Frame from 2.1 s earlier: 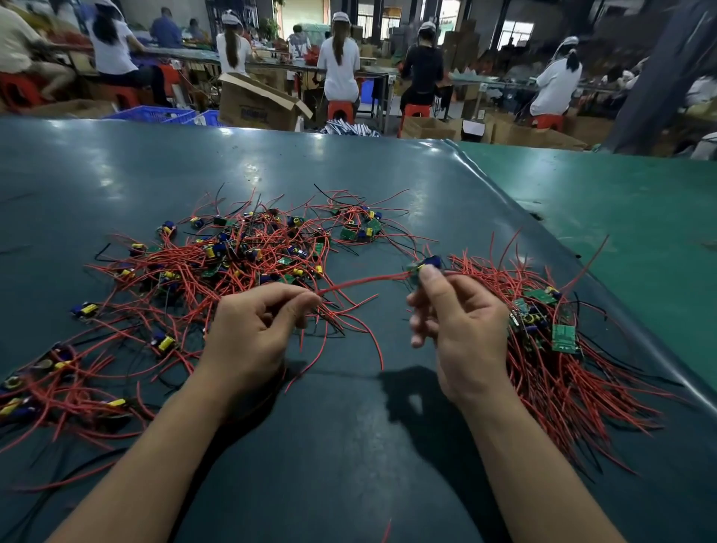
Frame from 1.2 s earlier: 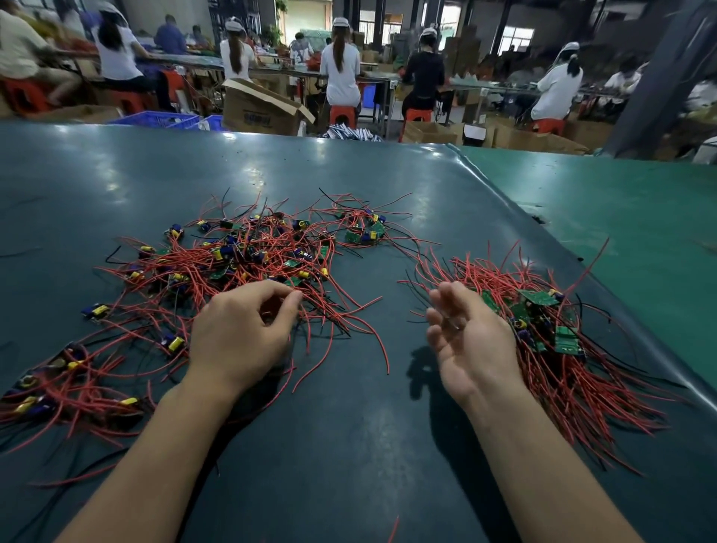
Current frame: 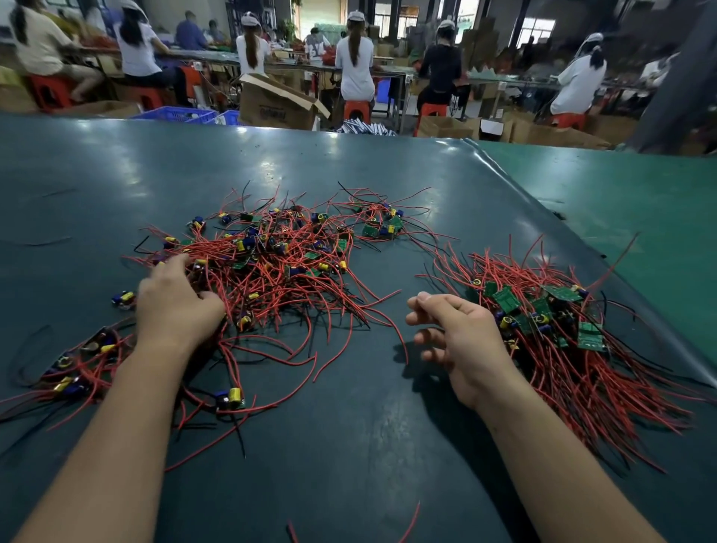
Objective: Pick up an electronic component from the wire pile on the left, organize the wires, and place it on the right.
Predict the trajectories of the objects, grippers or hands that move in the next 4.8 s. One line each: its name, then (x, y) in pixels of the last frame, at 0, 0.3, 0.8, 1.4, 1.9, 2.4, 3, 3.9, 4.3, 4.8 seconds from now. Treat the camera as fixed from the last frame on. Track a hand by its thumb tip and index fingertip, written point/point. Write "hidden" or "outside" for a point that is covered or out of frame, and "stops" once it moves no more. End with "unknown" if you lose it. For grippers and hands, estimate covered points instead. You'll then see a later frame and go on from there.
small circuit board with red wires: (199, 264) hidden hidden hidden (202, 276) (321, 275) (403, 299) (411, 301) (412, 300) (406, 302)
small circuit board with red wires: (244, 321) (224, 315) (243, 316) (243, 316) (237, 323) (319, 353) (352, 347) (243, 340) (262, 342) (230, 329)
left hand: (204, 293)/(192, 263) (214, 289)/(189, 276) (221, 290)/(204, 260) (229, 292)/(236, 268) (205, 278)/(204, 260) (326, 270)/(324, 256) (332, 271)/(341, 266) (278, 303)/(269, 291) (278, 266)/(278, 265) (209, 285)/(211, 276)
right hand: (415, 294)/(406, 303) (412, 296)/(405, 307) (409, 297)/(402, 308) (402, 303)/(395, 315) (403, 303)/(395, 318) (382, 302)/(361, 311) (414, 289)/(406, 297) (424, 291)/(423, 292) (425, 289)/(426, 291) (418, 291)/(422, 295)

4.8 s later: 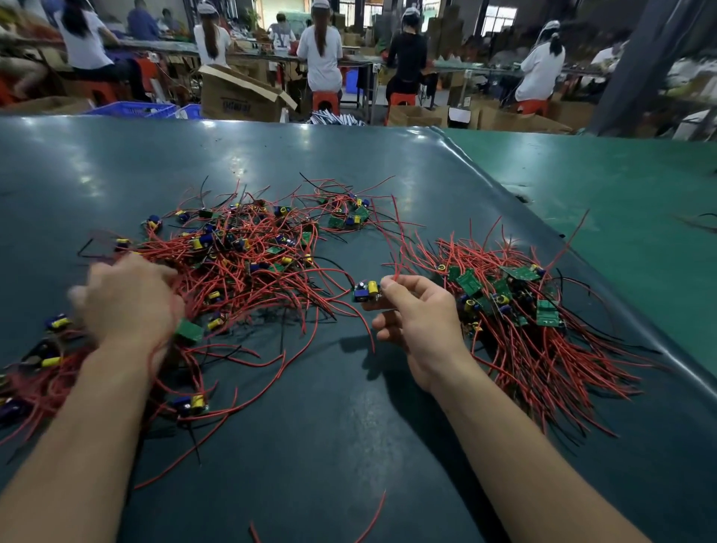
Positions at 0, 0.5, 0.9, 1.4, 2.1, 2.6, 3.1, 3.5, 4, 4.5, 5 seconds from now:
small circuit board with red wires: (366, 291) (367, 299) (368, 283) (339, 288) (346, 300) (326, 277) (316, 270) (319, 268) (315, 284) (345, 384) (326, 339)
small circuit board with red wires: (189, 331) (159, 356) stops
left hand: (165, 286)/(167, 276) (165, 255)/(210, 254) (282, 263)/(260, 260) (332, 284)/(330, 277) (346, 297)/(346, 291) (320, 280)/(327, 271) (311, 275)/(316, 265) (316, 274)/(315, 259) (312, 263)/(340, 271) (364, 349)/(377, 377) (357, 317)/(366, 335)
right hand: (381, 280)/(384, 283) (381, 281)/(387, 286) (386, 276)/(387, 283) (360, 288)/(353, 289) (361, 292)/(360, 302) (402, 264)/(387, 271) (407, 263)/(400, 273) (420, 264)/(416, 277) (380, 262)/(356, 309) (360, 340)/(339, 342) (370, 302)/(362, 303)

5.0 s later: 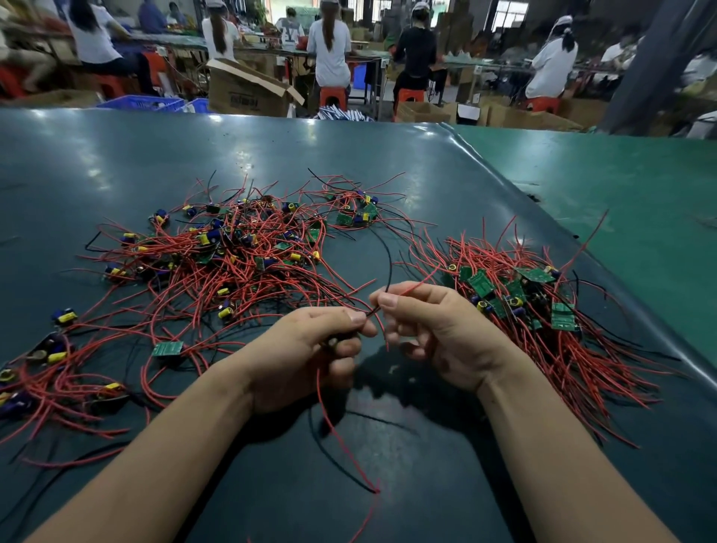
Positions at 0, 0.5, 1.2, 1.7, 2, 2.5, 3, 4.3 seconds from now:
small circuit board with red wires: (334, 339) (332, 335) (337, 342) (341, 342) (345, 343) (342, 311) (366, 285) (454, 252)
left hand: (366, 317)/(375, 336) (360, 312)/(356, 333) (366, 317)/(360, 338) (370, 319)/(364, 341) (370, 318)/(365, 340) (342, 281)/(369, 320) (321, 298)/(322, 310) (224, 228)/(268, 265)
right hand: (380, 302)/(371, 303) (370, 306)/(356, 305) (393, 284)/(388, 279) (426, 261)/(414, 277) (439, 258)/(422, 274) (368, 291)/(358, 294) (366, 295)/(364, 280) (466, 243)/(431, 257)

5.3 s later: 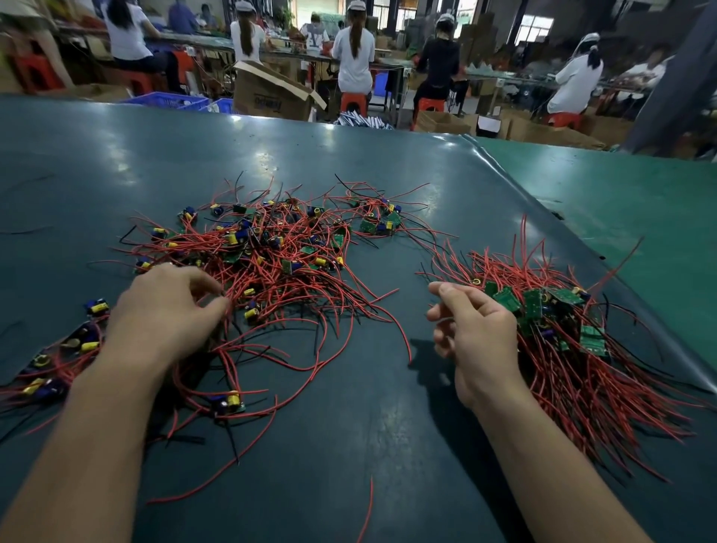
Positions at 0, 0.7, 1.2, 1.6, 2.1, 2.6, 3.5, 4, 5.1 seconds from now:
small circuit board with red wires: (251, 312) (261, 306) (333, 268) (393, 299) (386, 301) (385, 305) (386, 300) (393, 316) (364, 309)
left hand: (230, 296)/(229, 296) (267, 300)/(262, 290) (331, 276)/(318, 271) (381, 305)/(386, 284) (364, 287)/(370, 285) (392, 314)/(378, 300) (378, 299)/(380, 316) (395, 314)/(383, 330) (365, 285)/(380, 297)
right hand: (440, 287)/(429, 288) (424, 286)/(409, 299) (374, 303)/(353, 299) (400, 294)/(398, 302) (405, 293)/(403, 298) (412, 296)/(401, 279) (441, 269)/(435, 284) (478, 269)/(475, 272) (402, 296)/(380, 303)

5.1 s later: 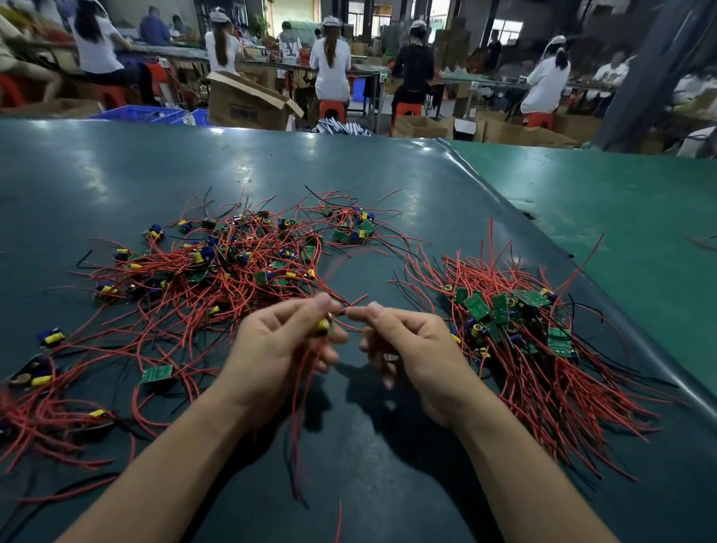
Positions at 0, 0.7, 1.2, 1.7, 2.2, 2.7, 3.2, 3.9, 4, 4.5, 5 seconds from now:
small circuit board with red wires: (322, 327) (352, 376) (332, 352) (374, 312) hidden hidden hidden hidden hidden hidden hidden
small circuit board with red wires: (214, 310) (214, 310) (214, 310) (214, 310) (214, 310) (214, 310) (206, 311) (196, 311) (175, 307) (175, 293) (139, 289)
left hand: (326, 301)/(343, 312) (368, 345)/(379, 373) (338, 318)/(361, 329) (333, 324)/(346, 323) (279, 280)/(286, 288) (177, 301)/(168, 304) (202, 309)/(214, 296) (217, 305)/(177, 274) (199, 297)/(155, 269) (203, 283)/(180, 280) (179, 287)/(153, 283)
right hand: (366, 309)/(345, 317) (406, 291)/(403, 301) (345, 325)/(333, 346) (382, 304)/(377, 310) (501, 273)/(487, 279) (435, 281)/(418, 291) (400, 288)/(389, 304) (384, 297)/(377, 313) stops

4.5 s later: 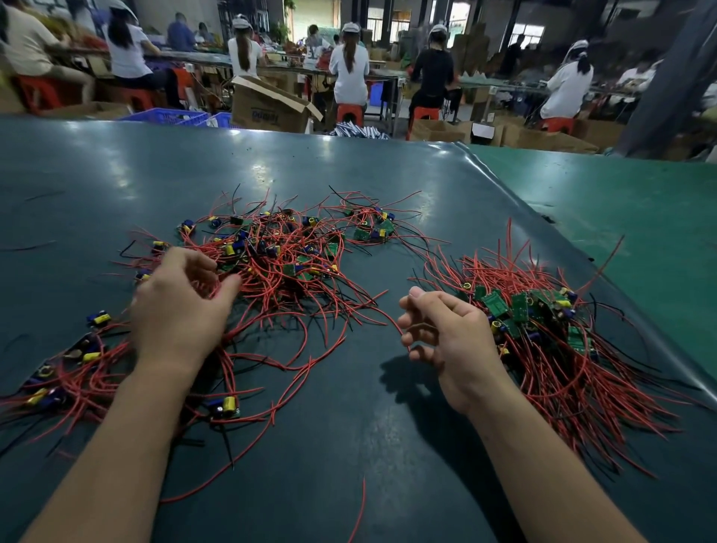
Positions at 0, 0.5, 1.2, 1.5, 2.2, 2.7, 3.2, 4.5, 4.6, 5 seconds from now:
small circuit board with red wires: (213, 280) (181, 275) (209, 263) (257, 237) (374, 314) (375, 316) (239, 271) stops
small circuit board with red wires: hidden hidden hidden hidden hidden hidden (198, 258) (153, 202) (158, 168) (349, 309)
left hand: (237, 273)/(217, 269) (216, 275)/(194, 270) (209, 261)/(205, 254) (249, 242)/(242, 220) (370, 316)/(377, 309) (380, 328)/(378, 314) (209, 255)/(204, 255) (175, 200)/(145, 172) (177, 166)/(149, 136) (349, 296)/(353, 295)
right hand: (408, 290)/(400, 305) (404, 292)/(397, 307) (395, 297)/(387, 313) (375, 308)/(361, 320) (376, 311)/(384, 310) (387, 305)/(391, 305) (377, 308)/(370, 326) (371, 316)/(365, 333) (371, 316)/(365, 332) (382, 293)/(363, 304)

